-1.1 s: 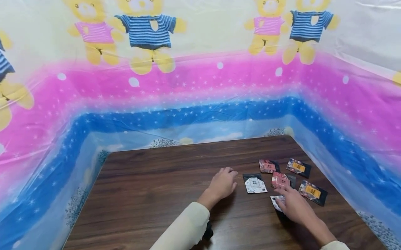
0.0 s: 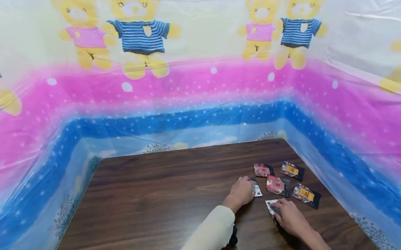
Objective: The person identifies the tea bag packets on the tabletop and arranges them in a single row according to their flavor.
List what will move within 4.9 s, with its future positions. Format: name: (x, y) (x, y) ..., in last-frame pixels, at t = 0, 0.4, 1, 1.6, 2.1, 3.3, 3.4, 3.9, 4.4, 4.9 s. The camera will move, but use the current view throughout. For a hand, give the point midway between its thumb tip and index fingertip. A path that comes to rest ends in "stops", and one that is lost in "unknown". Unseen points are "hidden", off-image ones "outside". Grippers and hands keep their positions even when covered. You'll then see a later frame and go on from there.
white and black tea packet: (253, 187) (253, 188) (252, 189) (245, 190) (240, 190) (222, 192) (221, 192) (213, 192) (205, 195) (193, 196)
left hand: (248, 184) (249, 186) (248, 186) (241, 187) (236, 188) (219, 189) (217, 189) (210, 190) (202, 192) (192, 193)
right hand: (264, 207) (265, 207) (264, 207) (260, 204) (255, 202) stops

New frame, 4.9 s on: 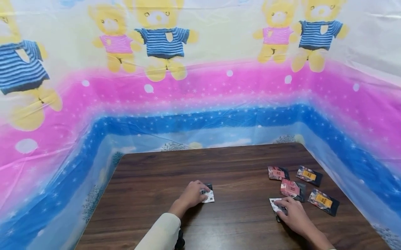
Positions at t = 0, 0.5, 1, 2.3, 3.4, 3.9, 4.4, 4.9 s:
white and black tea packet: (206, 194) (196, 193) (184, 194) (160, 196) (154, 198) stops
white and black tea packet: (279, 208) (279, 208) (279, 208) (279, 208) (278, 206) (275, 204) (270, 203) (264, 201)
left hand: (205, 191) (194, 190) (184, 191) (160, 194) (155, 195) stops
right hand: (268, 204) (268, 204) (267, 205) (267, 205) (268, 205) (265, 203) (259, 202) (253, 199)

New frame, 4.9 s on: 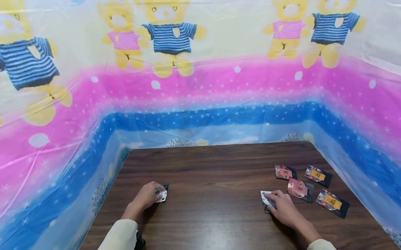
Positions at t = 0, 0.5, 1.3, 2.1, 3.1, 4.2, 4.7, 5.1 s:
white and black tea packet: (270, 201) (264, 199) (254, 197) (242, 195) (224, 193) (201, 192) (193, 191) (188, 192)
right hand: (259, 198) (254, 197) (243, 194) (232, 193) (216, 190) (193, 189) (185, 188) (180, 188)

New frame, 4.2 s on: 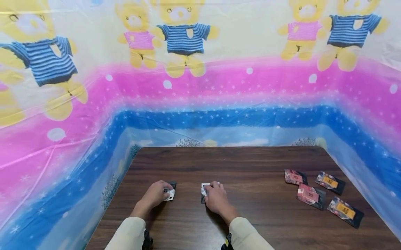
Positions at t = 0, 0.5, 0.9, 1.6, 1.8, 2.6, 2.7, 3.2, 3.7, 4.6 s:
white and black tea packet: (209, 192) (201, 191) (195, 191) (190, 191) stops
right hand: (201, 189) (193, 188) (187, 187) (182, 187) (181, 187) (219, 178) (226, 177) (258, 176) (289, 182) (294, 187)

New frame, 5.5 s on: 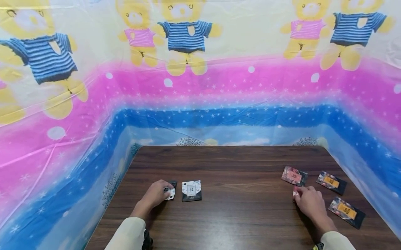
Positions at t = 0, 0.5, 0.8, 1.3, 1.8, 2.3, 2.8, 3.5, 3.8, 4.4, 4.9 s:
red and black tea packet: (305, 196) (297, 195) (292, 194) (285, 194) (275, 192) (266, 192) (257, 192) (242, 192) (236, 192) (226, 191) (217, 190)
right hand: (289, 189) (281, 188) (277, 187) (269, 186) (261, 186) (253, 186) (243, 185) (229, 187) (223, 186) (214, 186) (206, 186)

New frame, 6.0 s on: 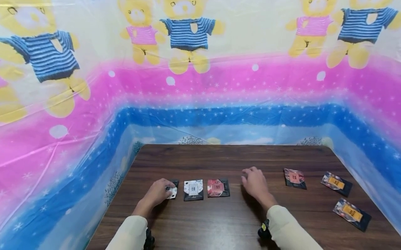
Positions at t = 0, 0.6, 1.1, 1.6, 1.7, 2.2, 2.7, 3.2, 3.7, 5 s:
red and black tea packet: (294, 178) (295, 178) (295, 179) (294, 180) (293, 180) (289, 182) (282, 184) (274, 185) (267, 188) (244, 189)
right hand: (237, 172) (276, 169) (281, 172) (280, 173) (279, 173) (275, 175) (268, 177) (260, 178) (254, 180) (231, 182)

